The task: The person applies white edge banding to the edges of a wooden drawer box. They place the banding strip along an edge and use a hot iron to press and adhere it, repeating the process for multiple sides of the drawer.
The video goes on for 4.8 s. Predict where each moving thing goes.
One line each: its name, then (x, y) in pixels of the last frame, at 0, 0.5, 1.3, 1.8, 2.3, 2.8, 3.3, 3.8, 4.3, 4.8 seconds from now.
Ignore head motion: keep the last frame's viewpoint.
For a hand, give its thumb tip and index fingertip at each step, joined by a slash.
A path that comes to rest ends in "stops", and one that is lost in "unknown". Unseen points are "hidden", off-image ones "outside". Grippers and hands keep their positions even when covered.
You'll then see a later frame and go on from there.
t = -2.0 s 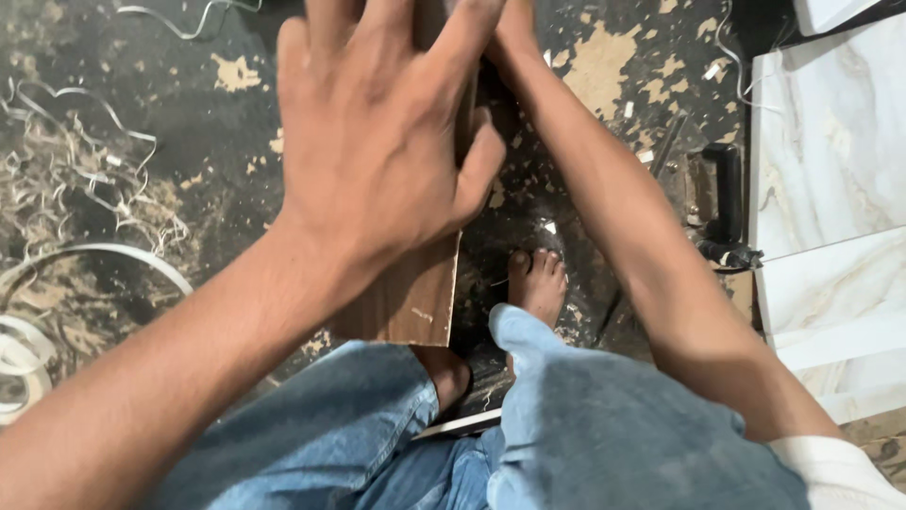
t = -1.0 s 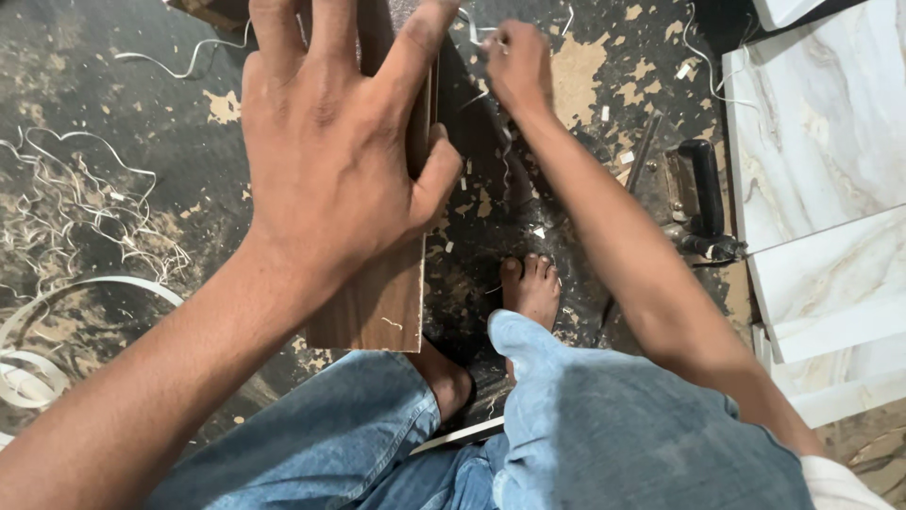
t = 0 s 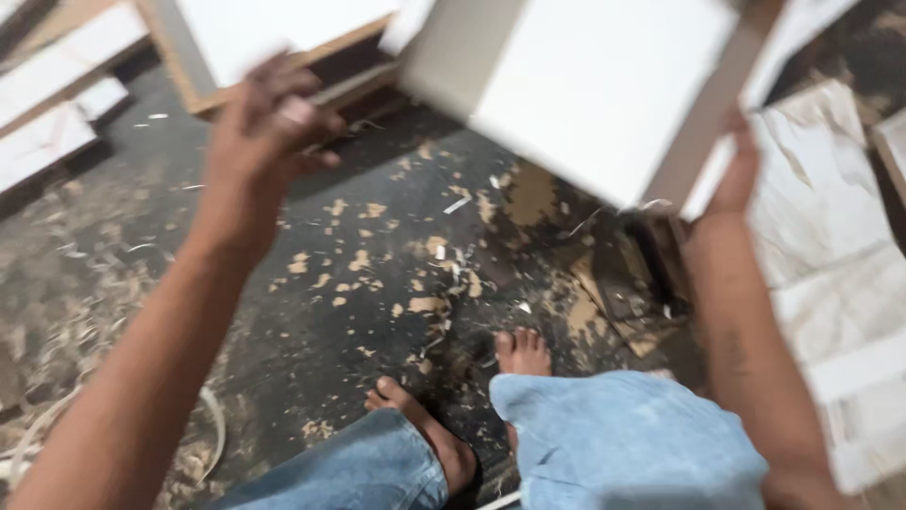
white drawer box with brown sides and banded edges: (580, 78) (666, 57) hidden hidden (615, 11) stops
white drawer box with raw chipboard edges: (269, 35) (269, 35) hidden hidden (313, 103) (385, 271) (378, 248) (382, 241) (371, 266) (371, 266)
flat dark metal scraper blade: (487, 253) (487, 253) (540, 321) hidden hidden hidden hidden hidden hidden hidden
white edge banding strip: (215, 418) (215, 418) (215, 418) (215, 418) (215, 418) (215, 418) (215, 418) (189, 431) (423, 331) (394, 310)
left hand: (301, 116)/(281, 55) (327, 191)/(325, 185) (343, 315)/(336, 285) (349, 283)/(344, 248) (307, 130)/(316, 105) (349, 310)/(356, 297) (232, 389)/(219, 364) (254, 360)/(237, 353) (403, 350)/(398, 328) (290, 382)/(277, 356)
right hand: (738, 96)/(698, 81) (652, 61)/(711, 26) (524, 333)/(527, 311) (661, 398)/(671, 381) (567, 308)/(575, 281) (510, 321)/(497, 311) (477, 307)/(464, 276) (469, 293)/(455, 266) (478, 306)/(474, 304) (543, 231)/(544, 220)

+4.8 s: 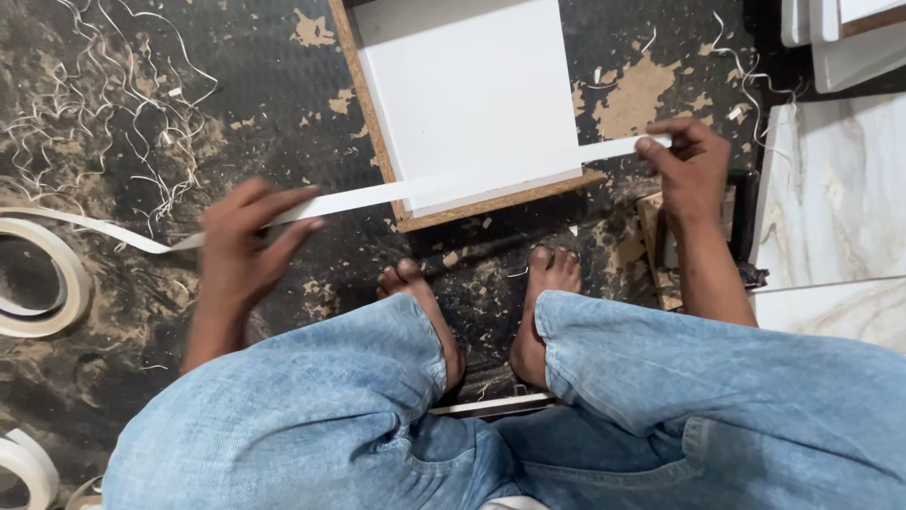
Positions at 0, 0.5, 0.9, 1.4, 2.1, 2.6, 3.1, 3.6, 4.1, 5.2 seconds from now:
old clothes iron with black handle: (715, 227) (715, 227) (715, 227) (715, 227) (715, 227) (715, 227) (684, 210) (621, 183) (599, 181) (599, 182)
white edge banding strip: (453, 181) (501, 207) (506, 205) (503, 202) (462, 214) (467, 212) (458, 214) (459, 214) (434, 213) (434, 216)
left hand: (324, 224)/(314, 190) (485, 246)/(489, 186) (436, 238)/(435, 215) (425, 240)/(426, 215) (544, 205)/(556, 185) (547, 201)/(558, 186) (542, 206)/(556, 188) (548, 203)/(558, 184) (535, 202)/(540, 182) (521, 204)/(512, 190)
right hand: (639, 145)/(646, 132) (542, 216)/(533, 199) (599, 189)/(594, 169) (598, 187)/(590, 173) (601, 187)/(592, 171) (714, 180)/(732, 169) (701, 178)/(703, 211) (615, 150)/(639, 185) (595, 149)/(614, 180) (594, 150)/(613, 184)

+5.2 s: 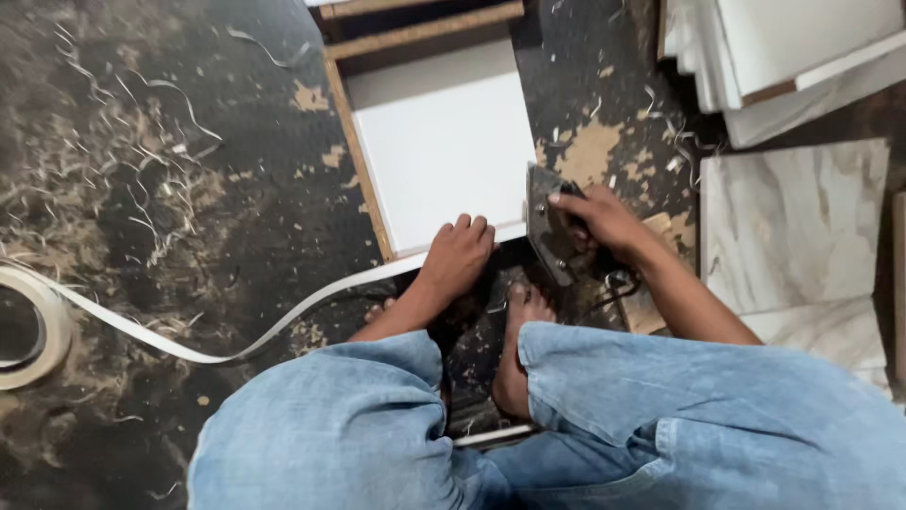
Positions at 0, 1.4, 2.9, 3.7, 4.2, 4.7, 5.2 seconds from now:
old clothes iron with black handle: (563, 227) (430, 254) (402, 259) (400, 261) (401, 262) (402, 261) (420, 263)
white edge banding strip: (418, 261) (345, 272) (416, 246) (428, 260) stops
left hand: (496, 248)/(488, 236) (392, 273)/(383, 269) (377, 270)/(373, 266) (362, 280)/(361, 280) (365, 298)/(385, 264) (367, 298)/(387, 265) (370, 286)/(381, 266)
right hand: (557, 200)/(576, 228) (413, 235)/(443, 261) (383, 248)/(413, 272) (380, 246)/(412, 272) (379, 245)/(411, 270) (381, 246)/(411, 270) (397, 242)/(426, 260)

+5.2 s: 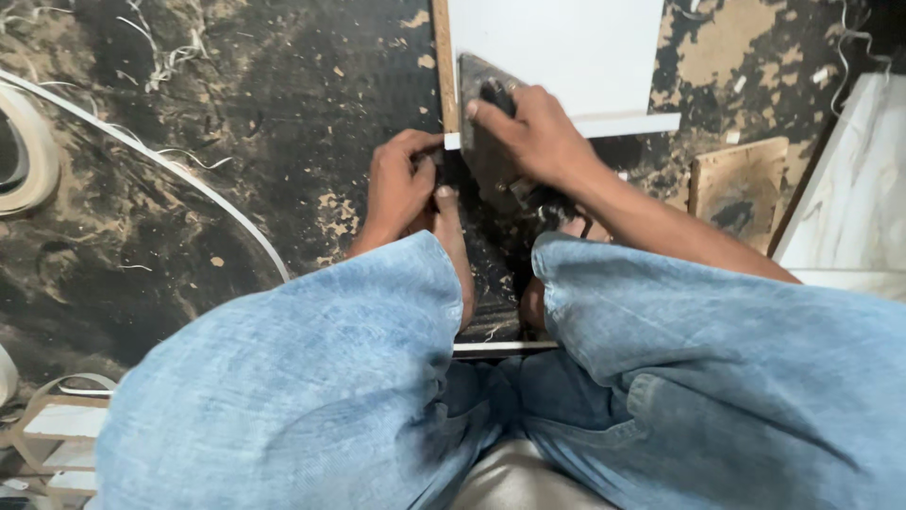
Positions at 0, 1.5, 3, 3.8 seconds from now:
old clothes iron with black handle: (498, 139) (487, 141) (483, 146) (570, 138)
left hand: (424, 158)/(440, 136) (424, 171)/(409, 111) (418, 176)/(405, 113) (476, 75)/(441, 37)
right hand: (474, 106)/(501, 137) (455, 112)/(485, 144) (452, 130)/(485, 148) (554, 111)/(563, 126)

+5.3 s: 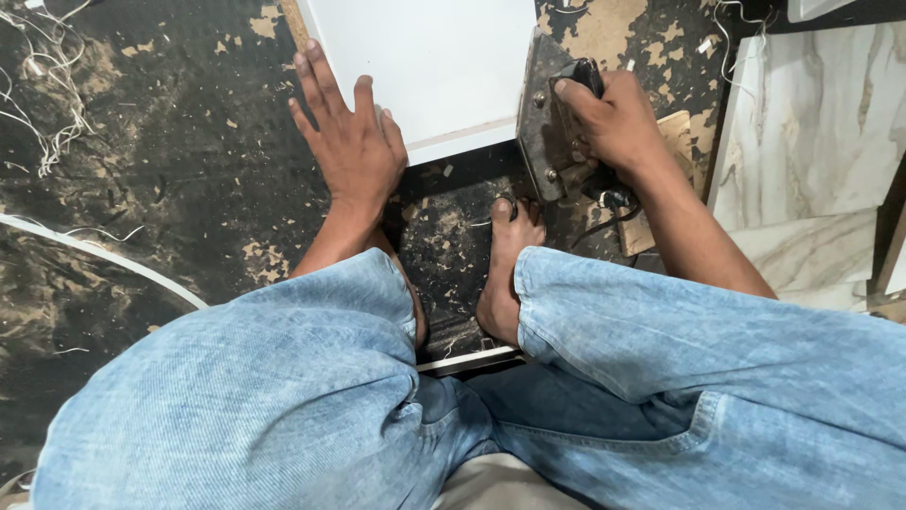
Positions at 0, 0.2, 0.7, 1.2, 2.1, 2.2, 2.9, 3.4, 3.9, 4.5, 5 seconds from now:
white drawer box with raw chipboard edges: (418, 60) (418, 60) (418, 60) (418, 60) (418, 60) (418, 60) (418, 60) (418, 60) (418, 25) (434, 25) (434, 25)
old clothes iron with black handle: (563, 120) (563, 120) (566, 117) (529, 125) (378, 159) (383, 158) (385, 154) (384, 162) (512, 133) (560, 128) (674, 164)
left hand: (380, 113)/(364, 85) (381, 113)/(365, 88) (381, 114)/(365, 101) (331, 101)/(300, 70) (277, 130)/(309, 107) (276, 128)/(307, 102) (272, 119)/(299, 89) (286, 131)/(301, 100) (397, 110)/(376, 67) (388, 112)/(372, 90) (389, 115)/(379, 104)
right hand: (562, 86)/(576, 122) (561, 84)/(572, 120) (570, 81)/(583, 115) (520, 99)/(541, 130) (343, 144)/(338, 119) (354, 143)/(368, 143) (351, 131)/(361, 127) (350, 141)/(376, 147) (500, 100)/(521, 123) (553, 90)/(565, 120) (682, 128)/(677, 149)

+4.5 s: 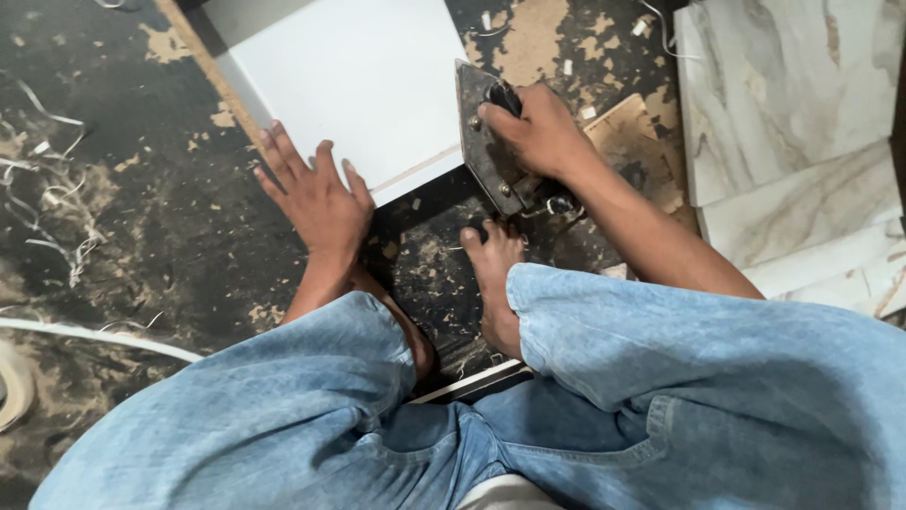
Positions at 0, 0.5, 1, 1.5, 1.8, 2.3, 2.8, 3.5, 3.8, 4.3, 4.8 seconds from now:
white drawer box with raw chipboard edges: (347, 78) (347, 78) (347, 78) (347, 78) (347, 78) (343, 97) (371, 84) (352, 91) (345, 94) stops
old clothes iron with black handle: (504, 142) (634, 148) stops
roll of white edge banding: (11, 385) (11, 385) (11, 385) (11, 385) (11, 385) (11, 385) (11, 385) (11, 385) (33, 359) (36, 354) (40, 361)
white edge banding strip: (418, 178) (418, 178) (418, 178) (418, 178) (418, 178) (412, 172) (441, 73) (467, 57) stops
left hand: (345, 164)/(328, 148) (348, 166)/(337, 158) (344, 160)/(335, 149) (387, 175)/(355, 132) (405, 213)/(382, 153) (399, 266)/(371, 202) (197, 317)/(194, 292) (194, 316)/(183, 310) (313, 222)/(312, 195) (348, 289)/(329, 226) (342, 231)/(336, 205)
right hand: (487, 109)/(508, 133) (630, 111)/(632, 132) (388, 192)/(366, 155) (468, 178)/(454, 115) (403, 183)/(383, 125) (505, 146)/(481, 77) (425, 199)/(404, 185) (453, 172)/(456, 134) (416, 210)/(387, 174) (418, 260)/(401, 250) (515, 115)/(508, 100)

